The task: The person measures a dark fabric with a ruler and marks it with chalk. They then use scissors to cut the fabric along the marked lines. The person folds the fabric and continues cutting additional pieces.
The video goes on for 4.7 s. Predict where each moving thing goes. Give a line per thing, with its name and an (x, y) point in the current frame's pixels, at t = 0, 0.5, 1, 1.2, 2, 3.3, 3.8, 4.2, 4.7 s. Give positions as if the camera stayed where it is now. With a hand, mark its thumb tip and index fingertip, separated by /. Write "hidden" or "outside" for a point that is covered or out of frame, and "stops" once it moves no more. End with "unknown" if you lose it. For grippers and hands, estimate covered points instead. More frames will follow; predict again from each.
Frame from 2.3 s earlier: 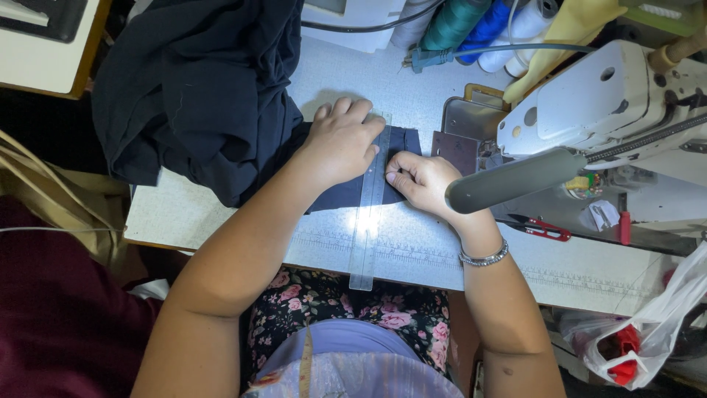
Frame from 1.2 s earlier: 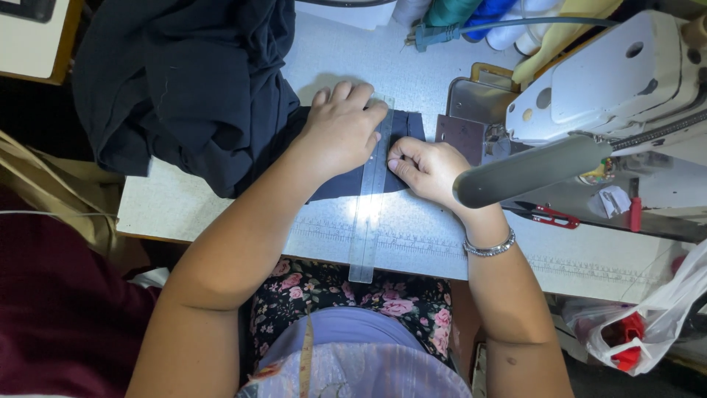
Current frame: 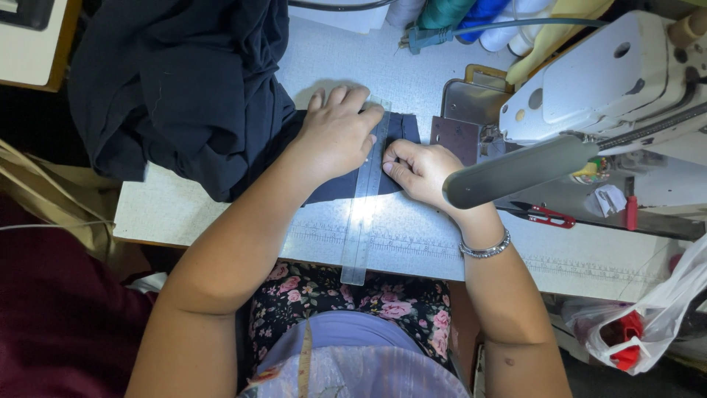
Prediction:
clear plastic ruler: (367, 192) (367, 194) (369, 192) (370, 193) (382, 193) (392, 195) stops
left hand: (371, 136)/(381, 115) (370, 136)/(380, 114) (369, 135)/(376, 113) (367, 136)/(372, 114) (373, 133)/(382, 109) (386, 173)/(385, 130) (385, 175)/(385, 131) stops
right hand: (388, 163)/(389, 164) (389, 162)/(390, 167) (409, 150)/(405, 154) (414, 142)/(409, 145) (415, 156)/(409, 130) (436, 139)/(430, 119) (440, 128)/(429, 125) stops

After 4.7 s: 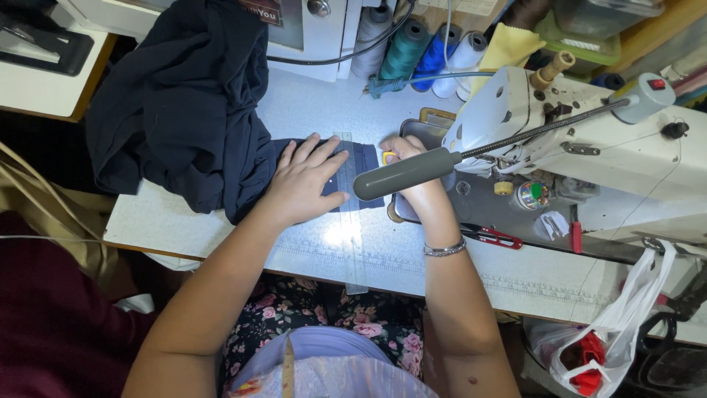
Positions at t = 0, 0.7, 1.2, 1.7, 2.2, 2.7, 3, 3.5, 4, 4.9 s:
clear plastic ruler: (349, 213) (350, 213) (347, 212) (350, 211) (349, 212) (363, 210) (362, 210) (375, 208) (375, 204) (361, 207)
left hand: (345, 197)/(346, 157) (352, 204)/(348, 155) (346, 204)/(348, 160) (346, 201)/(348, 158) (338, 200)/(343, 160) (348, 198)/(339, 150) (351, 196)/(340, 150) (367, 193)/(356, 145) (351, 167)/(358, 137) (340, 180)/(352, 143)
right hand: (386, 155)/(380, 152) (366, 172)/(360, 167) (369, 178)/(360, 166) (376, 177)/(360, 163) (375, 176)/(360, 167) (371, 175)/(361, 163) (365, 175)/(363, 163) (363, 178)/(364, 171) (364, 162)/(360, 161) (376, 174)/(363, 173)

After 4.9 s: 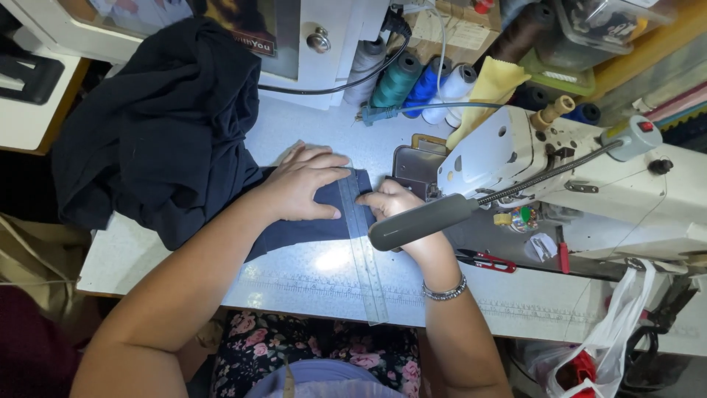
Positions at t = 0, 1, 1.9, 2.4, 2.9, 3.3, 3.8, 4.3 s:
left hand: (338, 214)/(348, 174) (344, 215)/(349, 160) (346, 202)/(344, 154) (342, 206)/(345, 160) (340, 211)/(342, 172) (337, 194)/(342, 167) stops
right hand: (374, 205)/(360, 205) (364, 209)/(365, 217) (356, 209)/(360, 189) (360, 204)/(355, 182) (359, 204)/(355, 181) (361, 204)/(357, 182) stops

